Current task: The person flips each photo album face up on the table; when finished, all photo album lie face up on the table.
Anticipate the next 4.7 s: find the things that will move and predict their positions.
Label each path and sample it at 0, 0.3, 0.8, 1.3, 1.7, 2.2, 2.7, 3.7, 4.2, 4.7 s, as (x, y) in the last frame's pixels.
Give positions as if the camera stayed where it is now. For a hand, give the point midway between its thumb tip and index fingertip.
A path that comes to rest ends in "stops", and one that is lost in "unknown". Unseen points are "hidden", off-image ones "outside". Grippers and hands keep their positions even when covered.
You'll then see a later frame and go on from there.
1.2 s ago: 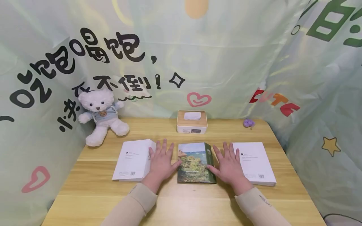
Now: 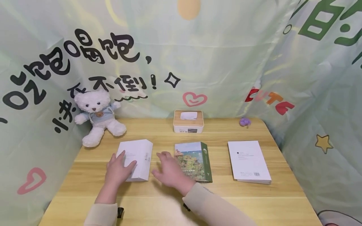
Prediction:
white photo album: (132, 161) (132, 161) (135, 159) (136, 159) (138, 158) (138, 158) (141, 156) (140, 154) (138, 154) (137, 154)
left hand: (131, 157) (132, 160) (135, 161) (135, 161) (136, 160) (137, 159) (138, 157) (136, 152) stops
right hand: (157, 162) (149, 167) (141, 175) (147, 170) (149, 165) (148, 163) (151, 161) (146, 158) (145, 158) (143, 161)

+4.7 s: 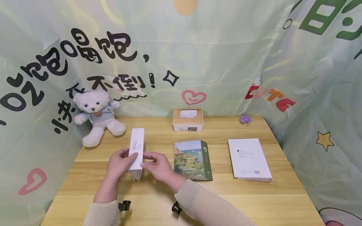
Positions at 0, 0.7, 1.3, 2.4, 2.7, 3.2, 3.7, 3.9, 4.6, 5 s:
white photo album: (136, 153) (135, 153) (135, 153) (132, 157) (132, 158) (132, 160) (131, 161) (131, 161) (129, 160) (127, 160)
left hand: (136, 152) (140, 154) (133, 154) (121, 158) (119, 159) (119, 163) (120, 161) (120, 161) (122, 153) (164, 152)
right hand: (143, 160) (142, 162) (145, 166) (146, 171) (145, 171) (143, 173) (143, 176) (145, 179) (183, 157) (203, 151)

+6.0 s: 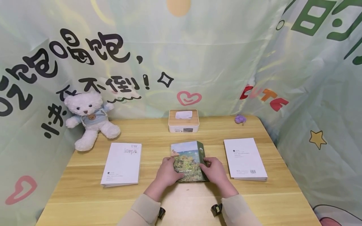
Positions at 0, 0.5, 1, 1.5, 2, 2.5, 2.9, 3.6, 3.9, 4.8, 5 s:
left hand: (182, 167) (187, 168) (189, 167) (191, 166) (192, 165) (195, 158) (194, 158) (195, 155) (195, 156) (190, 158) (188, 157)
right hand: (205, 162) (207, 161) (207, 158) (206, 156) (204, 156) (205, 155) (204, 155) (203, 156) (201, 157) (196, 166) (196, 165)

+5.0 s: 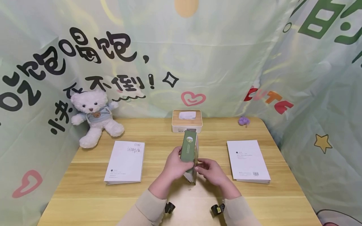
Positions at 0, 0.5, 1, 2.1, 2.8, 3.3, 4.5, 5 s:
left hand: (191, 157) (188, 158) (183, 161) (180, 166) (176, 167) (174, 167) (211, 161) (235, 171)
right hand: (199, 165) (203, 164) (202, 168) (201, 169) (201, 170) (201, 170) (239, 159) (272, 161)

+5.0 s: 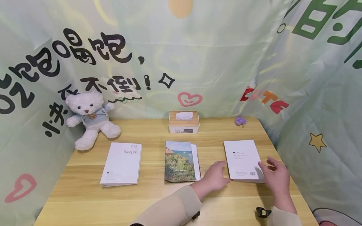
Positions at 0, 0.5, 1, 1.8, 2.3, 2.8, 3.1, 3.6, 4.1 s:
white photo album: (245, 161) (245, 161) (246, 161) (243, 156) (242, 155) (239, 154) (237, 153) (235, 153) (233, 153)
left hand: (232, 171) (237, 176) (241, 180) (242, 178) (243, 176) (244, 164) (244, 164) (241, 161) (235, 157)
right hand: (268, 161) (265, 168) (267, 168) (262, 161) (261, 160) (260, 159) (255, 160) (251, 161) (247, 166)

